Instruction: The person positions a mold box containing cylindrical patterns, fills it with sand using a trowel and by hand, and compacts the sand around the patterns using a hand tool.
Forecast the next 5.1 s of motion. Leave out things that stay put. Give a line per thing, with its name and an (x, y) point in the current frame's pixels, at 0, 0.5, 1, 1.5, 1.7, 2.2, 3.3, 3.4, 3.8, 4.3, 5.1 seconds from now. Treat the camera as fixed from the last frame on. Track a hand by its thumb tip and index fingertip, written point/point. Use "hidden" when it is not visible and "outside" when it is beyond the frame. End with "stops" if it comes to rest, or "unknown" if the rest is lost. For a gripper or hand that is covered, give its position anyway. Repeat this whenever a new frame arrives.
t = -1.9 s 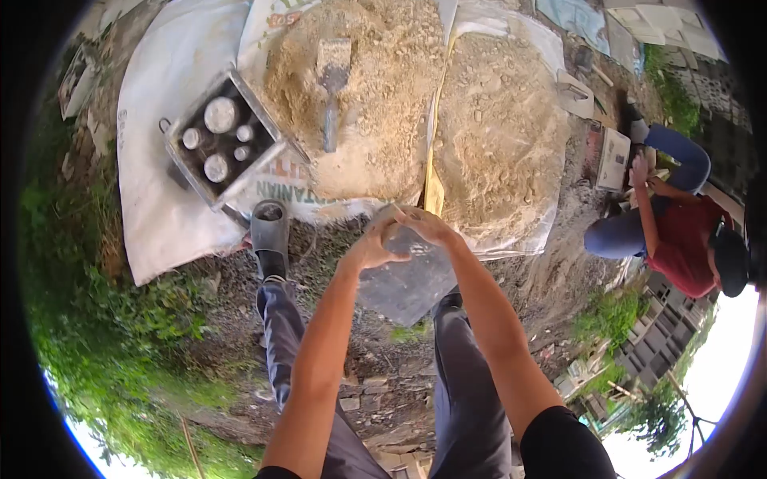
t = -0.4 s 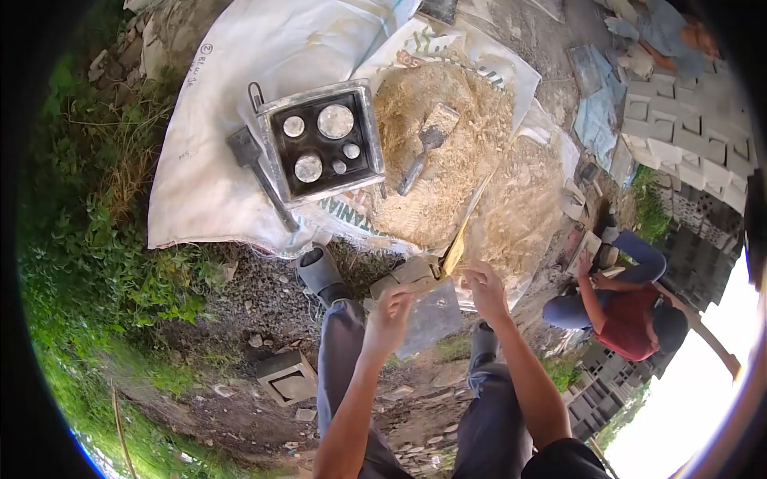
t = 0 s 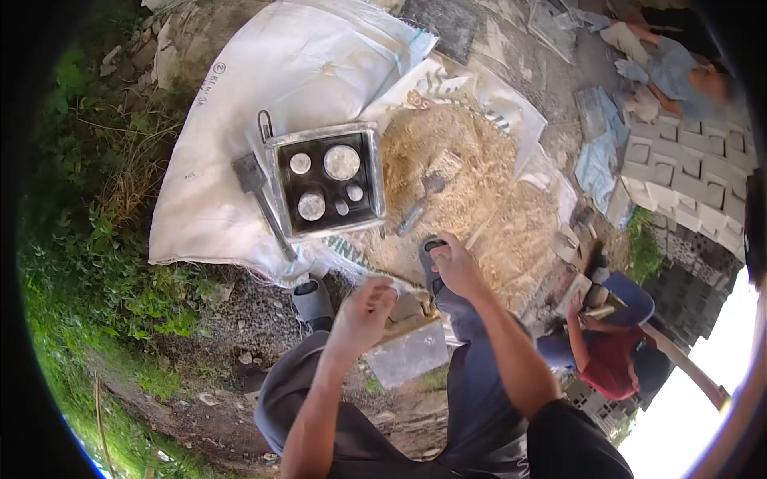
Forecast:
metal hand trowel: (430, 189) (430, 189) (430, 189) (430, 189) (430, 189) (467, 171) (482, 181) (460, 183) (466, 182) (489, 179) (474, 184)
left hand: (392, 294)/(389, 283) (369, 228)/(365, 217) (401, 247)/(399, 239) (419, 227)/(406, 213) (422, 221)/(407, 205) (455, 208)/(448, 189) (435, 181)/(438, 163) (428, 176)/(433, 161) (423, 176)/(431, 167) (436, 150)/(435, 142) (444, 173)/(439, 167)
right hand: (440, 251)/(439, 240) (436, 194)/(433, 180) (460, 216)/(447, 206) (475, 232)/(466, 233) (432, 204)/(434, 212) (460, 177)/(461, 180) (474, 200)/(480, 195) (462, 200)/(467, 195) (466, 203)/(473, 196) (481, 196)/(488, 193) (469, 194)/(469, 199)

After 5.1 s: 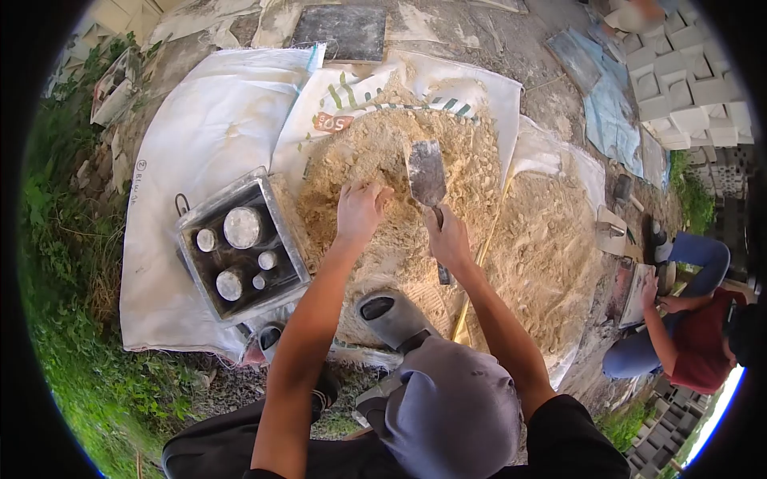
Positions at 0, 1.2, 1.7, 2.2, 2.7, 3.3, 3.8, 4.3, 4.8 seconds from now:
metal hand trowel: (430, 199) (425, 214) (393, 219) (244, 255) (245, 243) (289, 209) (277, 231) (271, 230) (291, 212)
left hand: (386, 199)/(376, 194) (372, 184)/(368, 171) (317, 193)/(319, 176) (192, 263)/(191, 247) (222, 265)/(202, 252) (244, 238)/(218, 224) (229, 262)/(217, 250) (217, 244)/(194, 234) (217, 245)/(191, 237)
right hand: (429, 216)/(435, 223) (421, 234)/(428, 229) (396, 245)/(411, 241) (267, 275)/(278, 259) (287, 268)/(285, 242) (315, 244)/(322, 213) (302, 258)/(311, 237) (290, 254)/(302, 234) (308, 241)/(321, 222)

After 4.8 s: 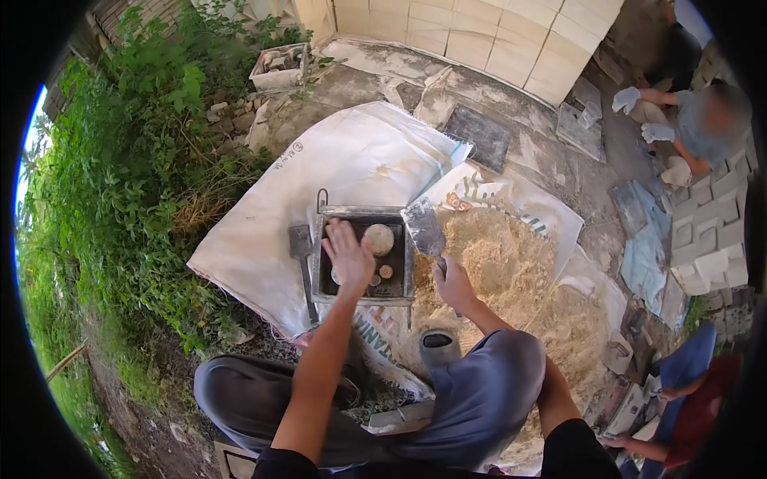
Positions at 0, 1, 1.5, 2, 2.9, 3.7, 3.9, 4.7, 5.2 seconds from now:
metal hand trowel: (431, 244) (499, 257) (487, 275) (492, 274) (486, 283) (386, 264) (377, 263) (397, 250) (456, 248)
left hand: (363, 239)/(344, 222) (456, 293)/(454, 269) (459, 270)/(458, 254) (465, 262)/(457, 246) (467, 248)/(463, 247) (345, 246)/(343, 241) (334, 245)/(333, 240) (351, 250)/(353, 243) (380, 262)/(357, 254)
right hand: (434, 267)/(442, 261) (497, 273)/(504, 267) (487, 299)/(495, 293) (487, 289)/(492, 292) (486, 289)/(487, 296) (392, 276)/(400, 280) (383, 274)/(394, 278) (411, 273)/(422, 269) (449, 266)/(457, 267)

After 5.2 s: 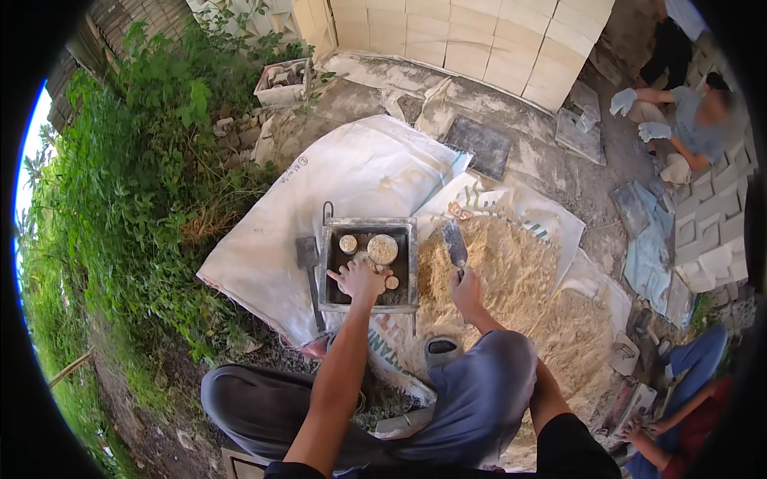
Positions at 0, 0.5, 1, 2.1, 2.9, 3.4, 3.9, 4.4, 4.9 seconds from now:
metal hand trowel: (458, 255) (455, 281) stops
left hand: (384, 271)/(362, 263) (371, 279)/(360, 270) (368, 260)/(370, 257) (401, 269)/(401, 252) (401, 285)/(398, 267) (389, 291)/(383, 281) (383, 297)/(375, 279) (379, 295)/(376, 285) (379, 284)/(379, 286)
right hand: (452, 273)/(460, 274) (450, 266)/(454, 264) (379, 264)/(375, 241) (400, 228)/(407, 227) (398, 229)/(409, 229) (414, 234)/(413, 234) (412, 231)/(412, 231) (426, 239)/(421, 237) (407, 239)/(412, 237)

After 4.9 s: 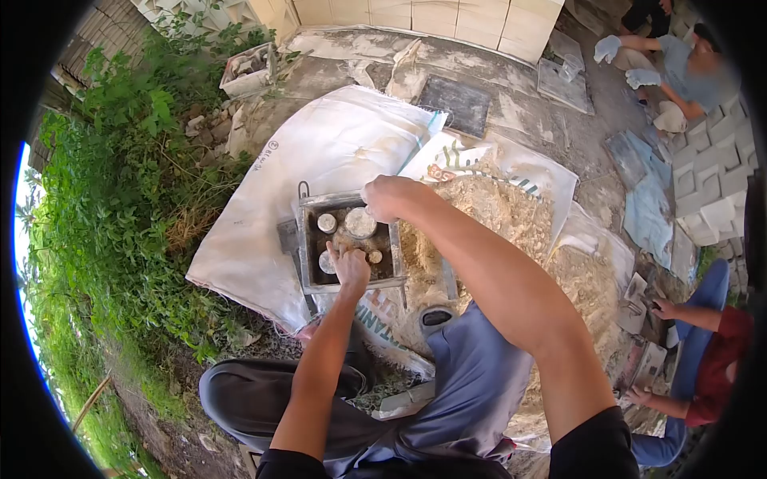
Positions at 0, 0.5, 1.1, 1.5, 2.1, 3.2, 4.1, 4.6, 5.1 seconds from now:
metal hand trowel: (447, 263) (447, 263) (447, 263) (447, 263) (447, 263) (447, 263) (447, 263) (443, 224) (479, 199)
left hand: (362, 259)/(363, 262) (365, 263)/(365, 246) (366, 267)/(362, 250) (356, 272)/(358, 248) (356, 260)/(357, 259) (352, 270)/(352, 264) (359, 245)/(354, 248) (436, 228)/(432, 220) (434, 198)/(427, 188)
right hand: (375, 211)/(381, 207) (383, 211)/(380, 209) (375, 233)/(381, 227) (380, 274)/(381, 239) (381, 278)/(395, 252) (374, 269)/(369, 253) (437, 199)/(437, 203) (442, 250)/(450, 244) (483, 215)/(491, 208)

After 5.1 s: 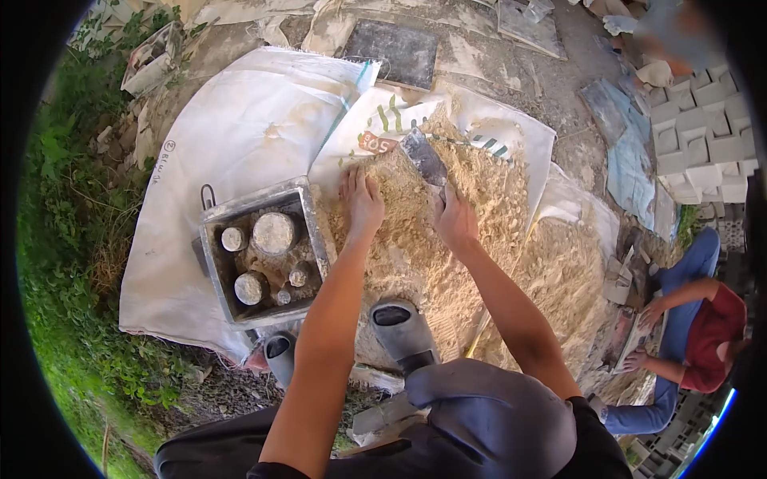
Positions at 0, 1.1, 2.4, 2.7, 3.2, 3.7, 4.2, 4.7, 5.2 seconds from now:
metal hand trowel: (433, 174) (376, 227) (397, 209) (392, 226) (367, 369) stops
left hand: (371, 179)/(360, 166) (301, 200)/(309, 179) (264, 220)/(259, 206) (292, 214)/(275, 199) (269, 262)/(255, 236) (265, 264)/(257, 262) (301, 247)/(274, 218) (271, 261)/(249, 235) (267, 273)/(257, 248)
right hand: (440, 195)/(450, 184) (385, 248)/(400, 254) (406, 234)/(415, 222) (390, 220)/(393, 212) (208, 241)/(230, 217) (294, 230)/(301, 212) (260, 246)/(278, 225) (276, 244)/(291, 237) (274, 251)/(296, 236)

